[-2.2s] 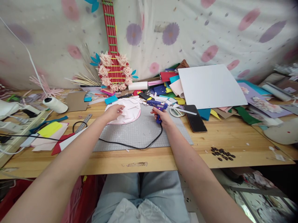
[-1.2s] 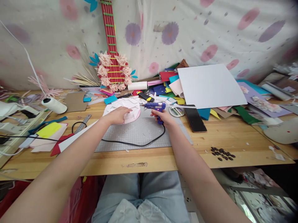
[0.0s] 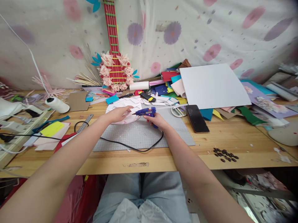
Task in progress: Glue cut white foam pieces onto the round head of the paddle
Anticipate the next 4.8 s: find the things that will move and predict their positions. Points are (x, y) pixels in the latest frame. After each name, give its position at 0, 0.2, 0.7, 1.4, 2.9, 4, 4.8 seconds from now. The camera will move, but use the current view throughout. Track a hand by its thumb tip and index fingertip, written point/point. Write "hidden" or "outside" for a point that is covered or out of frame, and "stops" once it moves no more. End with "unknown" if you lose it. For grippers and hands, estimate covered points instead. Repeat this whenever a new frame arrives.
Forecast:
blue hot glue gun: (147, 113) (146, 113) (145, 116) (149, 112) (163, 105) (173, 105) (180, 104)
left hand: (126, 115)/(134, 108) (125, 115)/(133, 108) (123, 118)/(136, 108) (125, 120)/(135, 108) (119, 117)/(127, 104) (158, 109)/(158, 107) (158, 108)/(159, 105)
right hand: (143, 116)/(146, 118) (142, 117)/(146, 120) (141, 121)/(144, 121) (144, 116)/(147, 118) (157, 106)/(158, 109) (167, 104)/(169, 106) (174, 102)/(174, 106)

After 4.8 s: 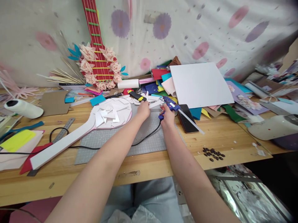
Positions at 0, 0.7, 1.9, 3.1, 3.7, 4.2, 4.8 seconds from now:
blue hot glue gun: (170, 105) (148, 107) (142, 112) (139, 116) (145, 109) (142, 113) (141, 115)
cut white foam strip: (147, 97) (115, 119) (114, 109) (120, 112) (122, 116) (121, 115) (114, 109)
left hand: (149, 109)/(150, 106) (107, 106)/(119, 116) (113, 112)/(114, 112) (119, 116)/(120, 117) (121, 118)/(121, 120) (120, 117)/(121, 119) (113, 112)/(115, 112)
right hand: (164, 103)/(165, 106) (142, 110)/(142, 112) (136, 117)/(138, 119) (134, 121)/(138, 123) (139, 113)/(143, 118) (137, 118)/(141, 121) (137, 121)/(139, 122)

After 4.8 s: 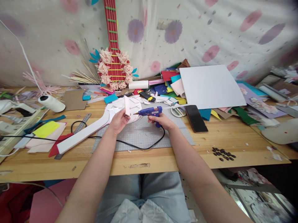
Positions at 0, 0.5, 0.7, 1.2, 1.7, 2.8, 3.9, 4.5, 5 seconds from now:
blue hot glue gun: (152, 112) (167, 103) (167, 102) (167, 103) (168, 102) (169, 103) (171, 102) (165, 103) (157, 107)
tapered white foam piece: hidden hidden hidden hidden hidden hidden (145, 103) (139, 117) (134, 112)
right hand: (148, 117)/(149, 118) (163, 103)/(161, 107) (162, 103)/(161, 107) (162, 103)/(161, 107) (163, 102)/(162, 106) (163, 102)/(163, 107) (165, 103)/(166, 104) (159, 106)/(160, 107) (153, 110)/(153, 112)

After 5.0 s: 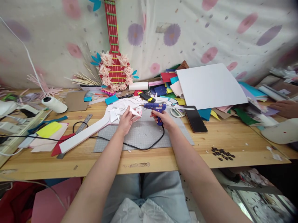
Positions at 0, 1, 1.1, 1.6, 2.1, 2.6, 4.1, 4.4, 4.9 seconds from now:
blue hot glue gun: (157, 107) (154, 111) (153, 111) (153, 113) (160, 106) (163, 105) stops
tapered white foam piece: (135, 112) (135, 116) (135, 115) (132, 113) (135, 115) (135, 104) (134, 103) (134, 105) (135, 107)
left hand: (133, 110)/(130, 105) (134, 112)/(136, 111) (133, 111)/(135, 110) (131, 110)/(133, 108) (133, 111)/(134, 109) (136, 109)/(138, 104) (127, 105)/(133, 105) (127, 108)/(134, 109) (129, 110)/(137, 107)
right hand: (153, 111)/(152, 113) (150, 114)/(153, 118) (149, 115)/(154, 119) (150, 118)/(155, 120) (155, 108)/(155, 112) (158, 106)/(158, 109) stops

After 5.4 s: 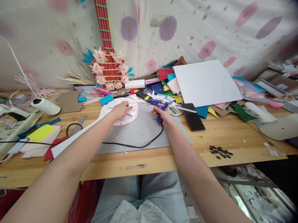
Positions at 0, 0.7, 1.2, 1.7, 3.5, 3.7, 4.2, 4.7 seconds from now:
blue hot glue gun: (159, 105) (159, 105) (160, 105) (161, 104) (163, 103) (158, 104) (145, 111) (145, 112)
white foam paddle with round head: (119, 113) (119, 113) (119, 113) (118, 114) (121, 119) stops
narrow white foam strip: hidden hidden hidden hidden hidden (128, 95) (123, 110) (125, 111)
right hand: (153, 106)/(155, 109) (153, 106)/(155, 109) (154, 105)/(156, 108) (155, 105)/(156, 108) (156, 103)/(158, 106) (152, 105)/(153, 108) (141, 116)/(143, 118) (141, 117)/(146, 118)

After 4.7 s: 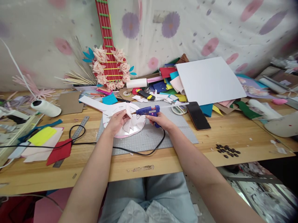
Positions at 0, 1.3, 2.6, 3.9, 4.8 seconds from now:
blue hot glue gun: (149, 111) (158, 105) (160, 105) (169, 102) (166, 101)
narrow white foam strip: (129, 111) (119, 104) (130, 106) hidden hidden
left hand: (128, 110)/(130, 110) (121, 105)/(123, 103) (128, 107)/(132, 105) (133, 101)/(137, 97) (141, 101)/(140, 95)
right hand: (145, 117)/(150, 118) (153, 108)/(152, 111) (154, 107)/(154, 110) (163, 102)/(164, 105) (160, 103)/(160, 104)

